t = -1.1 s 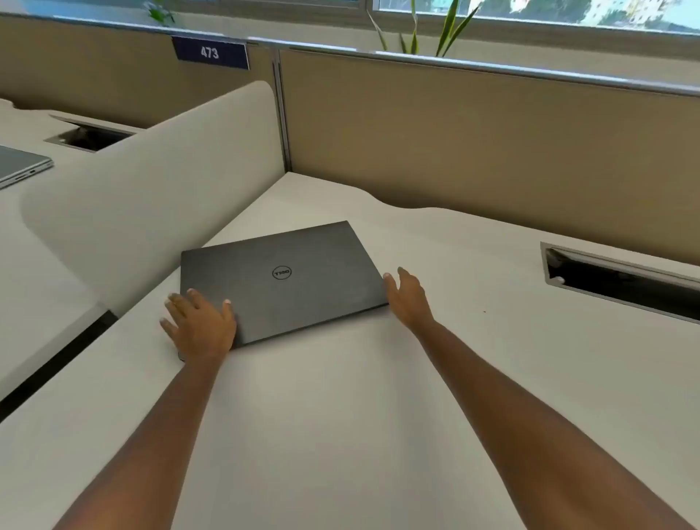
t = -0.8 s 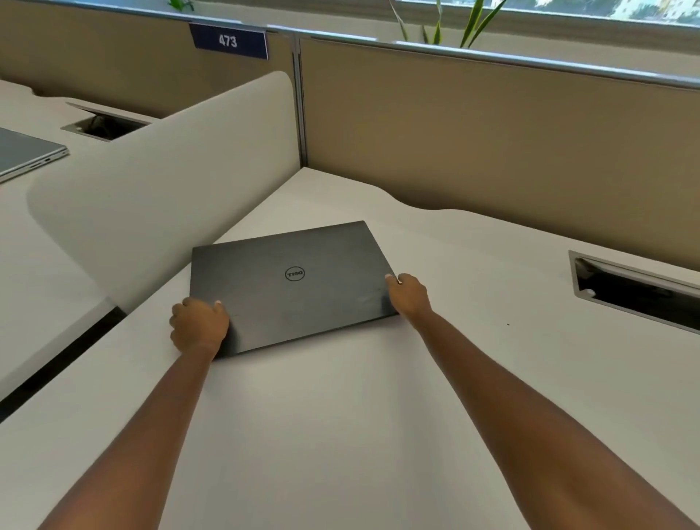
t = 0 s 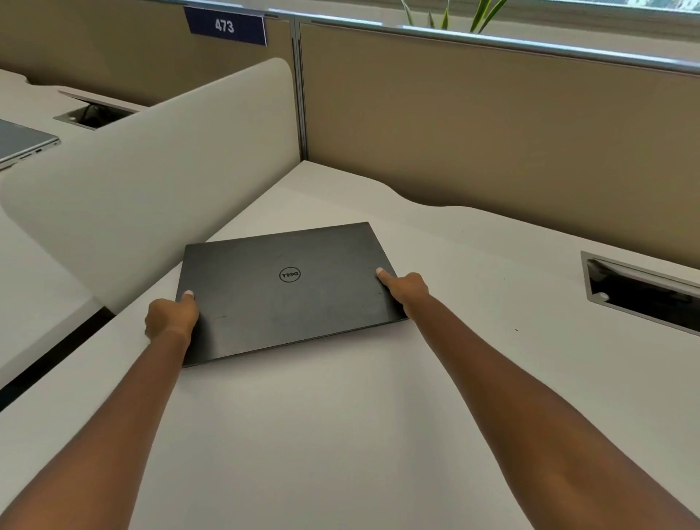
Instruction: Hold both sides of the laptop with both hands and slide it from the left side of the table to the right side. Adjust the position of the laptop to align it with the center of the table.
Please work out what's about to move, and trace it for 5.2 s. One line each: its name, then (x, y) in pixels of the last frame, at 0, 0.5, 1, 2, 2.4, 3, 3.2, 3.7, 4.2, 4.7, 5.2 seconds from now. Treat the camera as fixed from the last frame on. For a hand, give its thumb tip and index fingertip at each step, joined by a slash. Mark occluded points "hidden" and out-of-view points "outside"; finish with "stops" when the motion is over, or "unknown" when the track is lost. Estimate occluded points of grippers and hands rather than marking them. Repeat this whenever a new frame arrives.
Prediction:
dark gray Dell laptop: (291, 285) (314, 298) (413, 320) (663, 434) (662, 435) (664, 439) (671, 443) (669, 443) (638, 430) (633, 435) (641, 437)
left hand: (188, 293)/(172, 311) (211, 305)/(197, 321) (305, 310)/(297, 329) (520, 380)/(509, 403) (526, 383)/(506, 408) (522, 388)/(511, 414) (520, 387)/(524, 411) (523, 368)/(533, 390) (516, 361)/(491, 358) (511, 353)/(480, 347) (519, 355)/(489, 351)
right hand: (377, 266)/(395, 283) (407, 280)/(425, 308) (525, 320)/(551, 361) outside outside outside outside outside outside outside outside

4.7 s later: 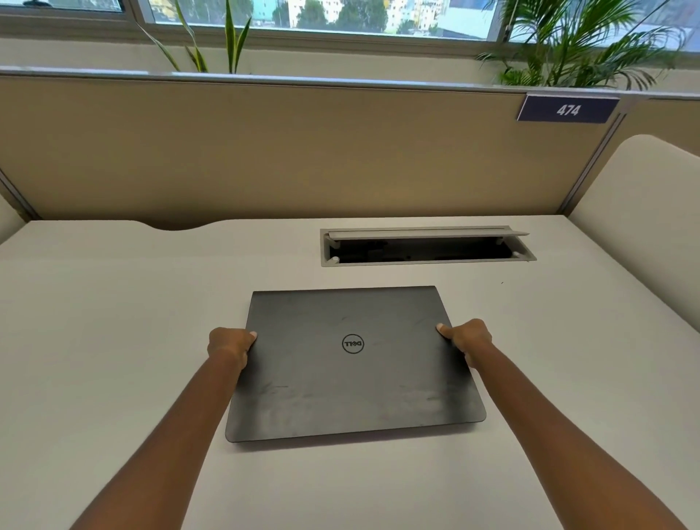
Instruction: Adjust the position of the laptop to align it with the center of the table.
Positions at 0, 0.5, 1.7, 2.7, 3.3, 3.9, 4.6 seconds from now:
left hand: (254, 336)/(236, 341) (255, 335)/(238, 342) (254, 351)/(230, 360) (248, 358)/(246, 384) (245, 366)/(243, 380) (253, 374)/(234, 359) (351, 393)/(331, 403)
right hand: (436, 325)/(457, 334) (440, 325)/(458, 336) (445, 350)/(469, 360) (451, 347)/(461, 371) (451, 349)/(454, 366) (463, 365)/(470, 360) (376, 384)/(381, 387)

